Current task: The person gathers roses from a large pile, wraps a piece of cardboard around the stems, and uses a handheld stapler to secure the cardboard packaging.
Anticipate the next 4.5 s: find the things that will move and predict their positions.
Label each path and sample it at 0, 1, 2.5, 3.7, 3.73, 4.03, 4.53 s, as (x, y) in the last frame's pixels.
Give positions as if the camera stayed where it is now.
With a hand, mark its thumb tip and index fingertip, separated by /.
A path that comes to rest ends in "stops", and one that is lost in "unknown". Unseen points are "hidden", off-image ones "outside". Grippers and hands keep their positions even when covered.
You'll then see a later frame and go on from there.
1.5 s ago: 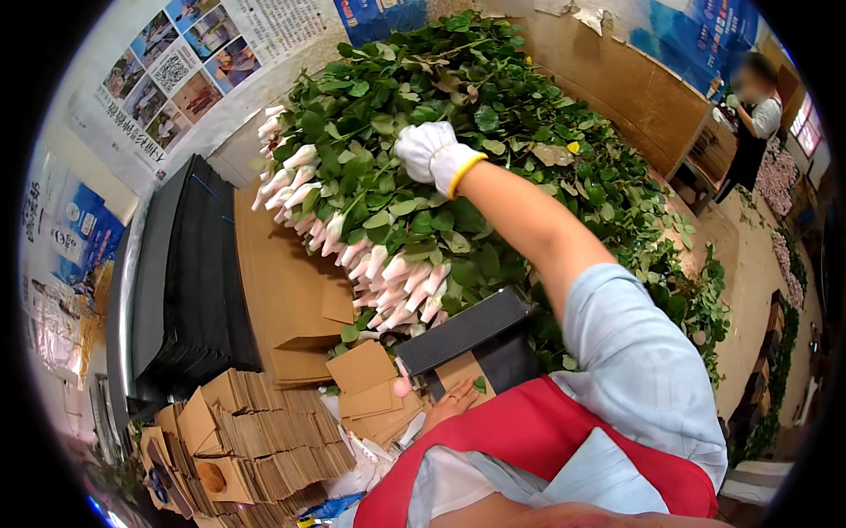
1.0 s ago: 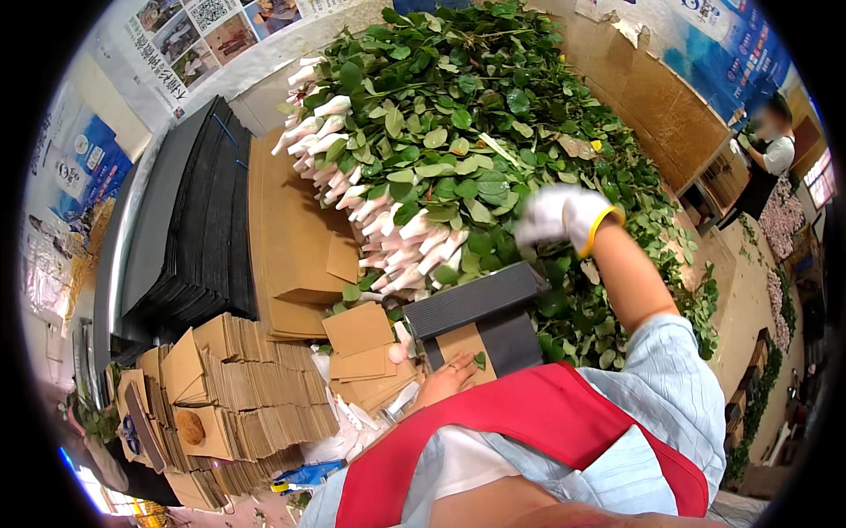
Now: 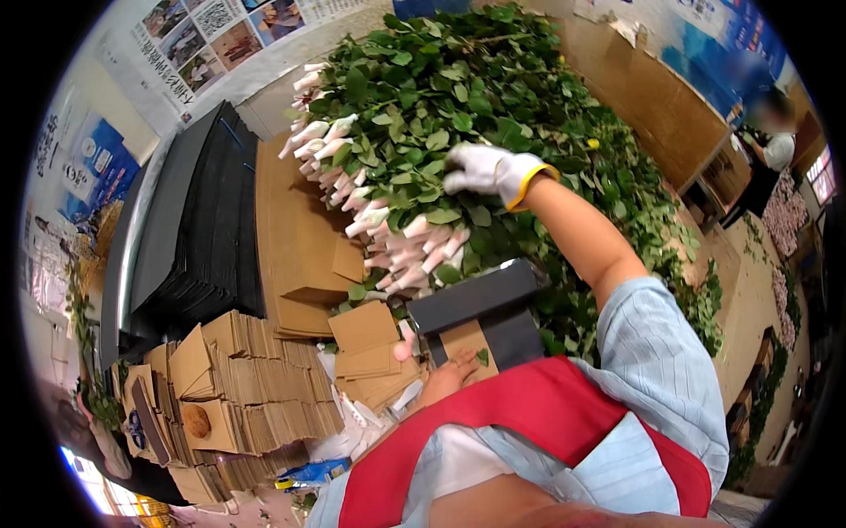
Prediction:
pink rose with leafy stem: (421, 185) (516, 326) (509, 361) (515, 356) (518, 353) (517, 362) (511, 368)
pink rose with leafy stem: hidden hidden (398, 175) (483, 262) (484, 279) hidden hidden
pink rose with leafy stem: hidden hidden (364, 159) (353, 216) (353, 216) (360, 206) (510, 338)
left hand: (473, 381)/(476, 365) (446, 346)/(465, 341) (460, 400)/(462, 383) (471, 391)/(468, 361) (472, 393)/(470, 363) (469, 394)/(453, 352) (471, 390)/(464, 363)
right hand: (443, 167)/(447, 157) (591, 304)/(579, 298) (431, 153)/(424, 140) (523, 260)/(520, 258) (519, 272)/(515, 269) (448, 175)/(443, 167) (586, 326)/(577, 317)

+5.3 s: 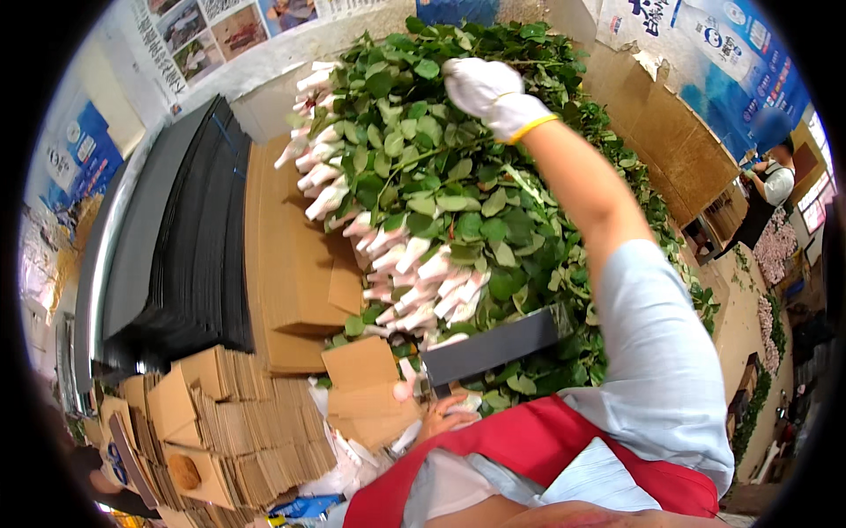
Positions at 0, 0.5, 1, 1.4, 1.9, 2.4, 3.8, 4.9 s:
pink rose with leafy stem: (397, 86) (318, 132) (504, 374) (493, 377) (498, 379) hidden hidden hidden
pink rose with leafy stem: hidden hidden hidden (384, 135) (399, 61) (390, 229) hidden hidden
left hand: (466, 430)/(472, 417) (463, 428)/(467, 417) (473, 416)/(467, 387) (473, 425)/(465, 394) (473, 422)/(467, 397) (459, 399)/(456, 388) (441, 398)/(441, 372) (441, 391)/(436, 362)
right hand: (461, 81)/(457, 84) (415, 112)/(415, 110) (597, 358)/(595, 354) (434, 105)/(434, 104) (503, 25)/(491, 7) (422, 202)/(418, 182) (547, 230)/(545, 227) (475, 405)/(476, 394)

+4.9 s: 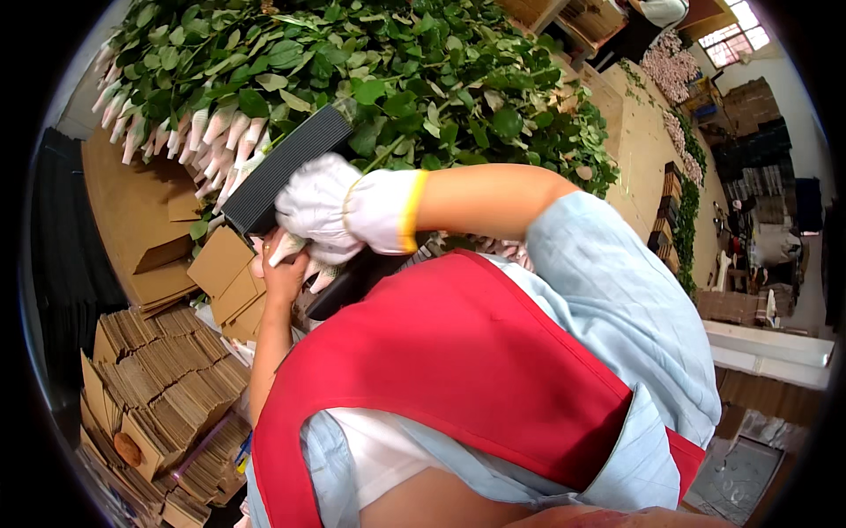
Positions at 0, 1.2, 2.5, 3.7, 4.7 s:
left hand: (304, 252)/(287, 225) (255, 334)/(233, 327) (286, 320)/(266, 296) (343, 264)/(332, 243) (330, 248)/(313, 226)
right hand: (270, 232)/(266, 219) (365, 237)/(350, 222) (366, 238)/(356, 222) (329, 211)/(335, 206) (321, 205)/(323, 202)

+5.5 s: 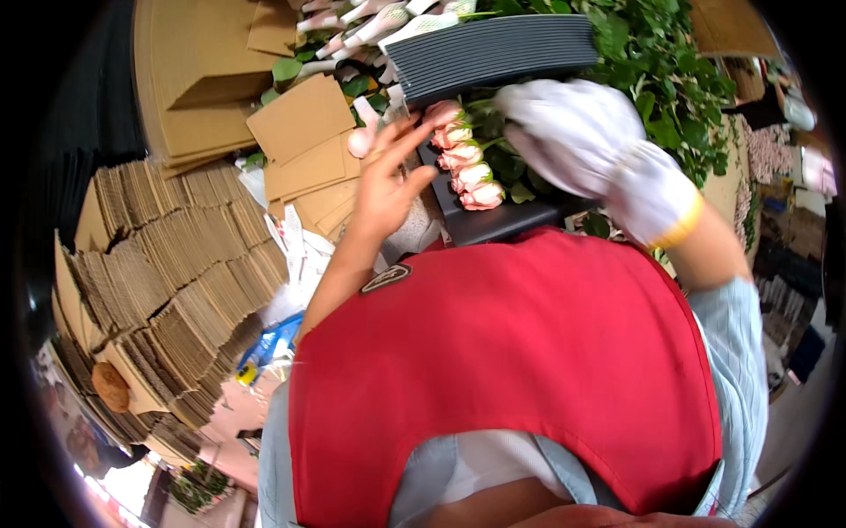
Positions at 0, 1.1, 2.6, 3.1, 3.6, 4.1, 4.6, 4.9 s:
black corrugated wrapping sheet: (496, 86) (496, 86) (511, 134) (495, 103) (499, 99) (509, 136) (511, 106) (511, 106)
small brown cardboard piece: (300, 119) (300, 119) (300, 119) (300, 119) (291, 176) (562, 134) (484, 151) (468, 149)
left hand: (443, 177)/(435, 138) (458, 149)/(443, 116) (400, 105)/(394, 77) (437, 114)/(432, 93) (420, 102)/(419, 91) (420, 91)/(405, 96) (410, 152)/(392, 152) (453, 189)/(474, 136)
right hand: (525, 126)/(509, 107) (490, 133)/(495, 119) (502, 179)/(455, 149) (490, 162)/(468, 144) (267, 145)/(256, 127) (576, 91)/(556, 105) (475, 133)/(507, 127) (511, 153)/(537, 123)

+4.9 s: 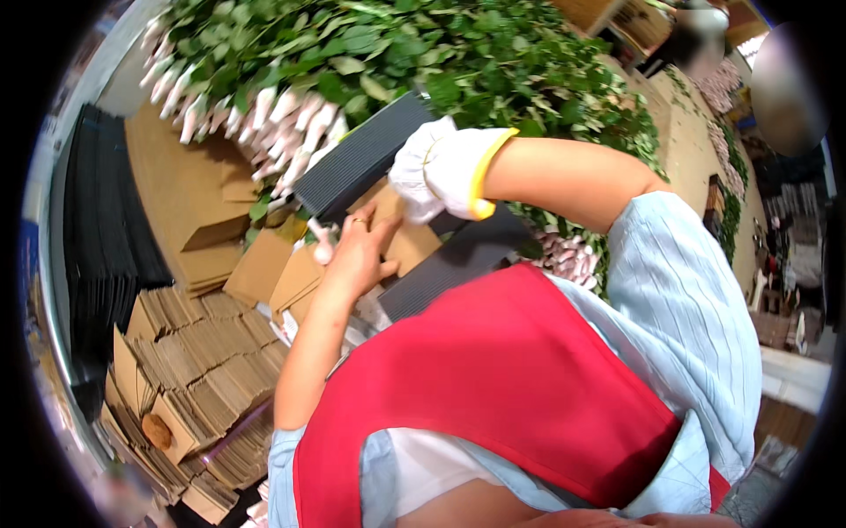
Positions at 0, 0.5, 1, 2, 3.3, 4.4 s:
small brown cardboard piece: (397, 231) (394, 218) (399, 227) (394, 223) (381, 216) (381, 216)
pink rose with leafy stem: hidden hidden hidden (160, 31) (423, 234) (416, 219)
left hand: (396, 265)/(395, 219) (419, 277)/(416, 237) (408, 251)/(405, 242) (412, 256)/(411, 245) (393, 264)/(396, 244) (345, 263)/(343, 245)
right hand: (415, 222)/(433, 189) (465, 91)/(460, 82) (477, 104)/(463, 94) (199, 24)/(205, 12) (427, 250)/(432, 232) outside

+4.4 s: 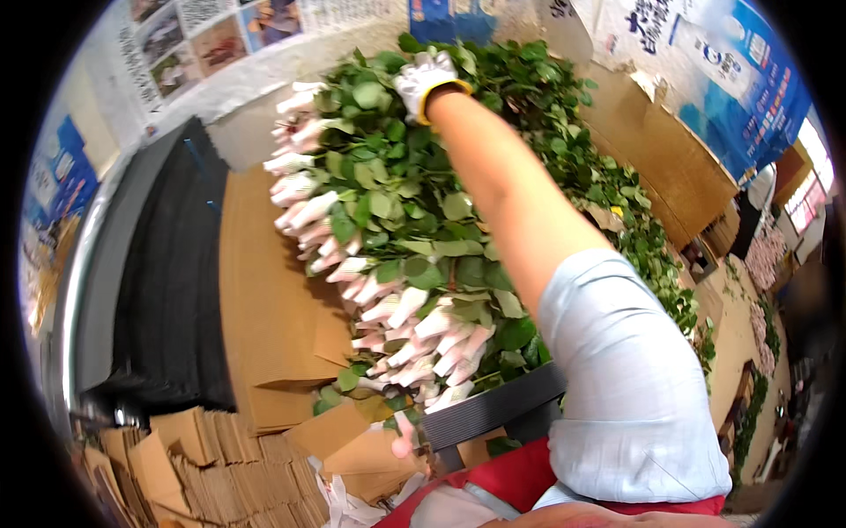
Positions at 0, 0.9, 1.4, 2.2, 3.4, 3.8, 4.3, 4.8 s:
pink rose with leafy stem: (505, 446) (508, 441) (516, 449) (527, 462) stops
bunch of net-capped roses: hidden hidden (432, 130) (509, 354) (736, 227) (610, 249) (586, 270) (612, 296)
pink rose with leafy stem: hidden (417, 225) (417, 225) (417, 225) (448, 249) (475, 266) (447, 296) (460, 306)
left hand: (416, 456)/(416, 437) (464, 484)/(474, 465) (472, 495)/(486, 476) (382, 354)/(375, 322) (401, 249)/(406, 215) (458, 246)/(453, 228) (394, 308)/(398, 267) (396, 294)/(405, 288)
right hand: (416, 105)/(410, 87) (483, 228)/(469, 187) (472, 155)/(479, 148) (562, 345)/(553, 310) unknown

